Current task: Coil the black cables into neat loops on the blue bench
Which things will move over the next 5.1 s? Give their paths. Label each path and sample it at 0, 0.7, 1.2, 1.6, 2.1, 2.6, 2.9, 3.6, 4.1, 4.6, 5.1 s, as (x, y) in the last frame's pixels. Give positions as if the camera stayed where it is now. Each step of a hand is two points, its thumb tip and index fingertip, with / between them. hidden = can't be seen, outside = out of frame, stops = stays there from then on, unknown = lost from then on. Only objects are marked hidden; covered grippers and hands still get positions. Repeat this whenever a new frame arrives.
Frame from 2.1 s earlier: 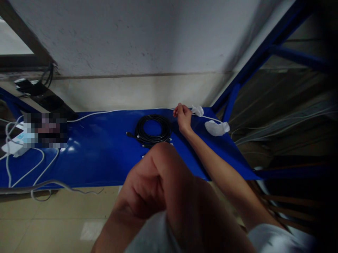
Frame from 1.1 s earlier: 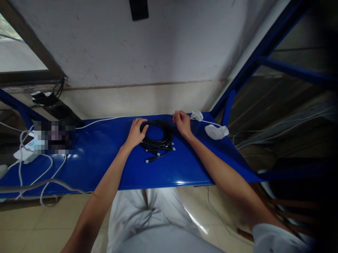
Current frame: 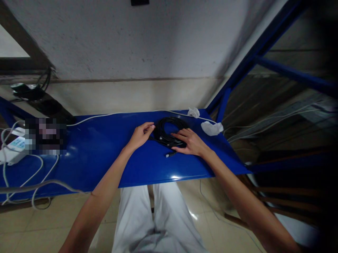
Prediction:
thick black cable coil: (171, 133) (172, 133) (187, 130) stops
medium black cable coil: hidden hidden hidden (175, 117) (132, 141) (134, 142) (136, 141) (152, 132) (152, 130) (152, 119) (146, 117)
small black cable coil: hidden hidden hidden (175, 119) (133, 141) (135, 141) (136, 141) (152, 133) (153, 132) (150, 134) (145, 128)
left hand: (154, 126)/(156, 124) (138, 118)/(139, 119) (138, 119)/(140, 120) (135, 117)/(137, 118) (125, 113)/(135, 118) (138, 127)/(137, 124) (137, 123)/(137, 124) (153, 115)/(155, 118) (151, 119)/(151, 112) (148, 104)/(151, 96) (146, 102)/(148, 93)
right hand: (172, 148)/(170, 135) (177, 139)/(178, 136) (178, 138)/(182, 134) (176, 135)/(180, 127) (133, 160)/(139, 146) (134, 162)/(141, 150) (135, 160)/(142, 148) (154, 147)/(159, 138) (150, 141)/(156, 132) (149, 131)/(154, 126) (165, 110)/(157, 113)

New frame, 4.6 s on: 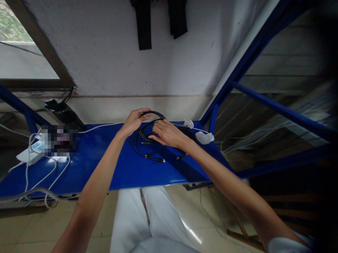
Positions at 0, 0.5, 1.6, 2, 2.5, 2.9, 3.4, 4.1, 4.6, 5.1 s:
medium black cable coil: (152, 129) (148, 127) (126, 150) (128, 149) (129, 151) (129, 155) (130, 159) stops
small black cable coil: (151, 141) (146, 137) (152, 133) stops
left hand: (149, 117)/(152, 110) (148, 115)/(150, 108) (126, 138)/(125, 135) (125, 135)/(126, 134) (127, 137)/(127, 136) (126, 139)/(127, 138) (125, 137)/(127, 137) (126, 137)/(125, 139) (109, 137)/(108, 136) (118, 134)/(121, 130)
right hand: (150, 138)/(154, 134) (163, 121)/(156, 124) (148, 143)/(150, 139) (129, 164)/(125, 158) (129, 167)/(129, 167) (130, 157)/(131, 158) (129, 140)/(127, 142) (131, 140)/(129, 141) (139, 138)/(137, 137) (157, 149)/(154, 142)

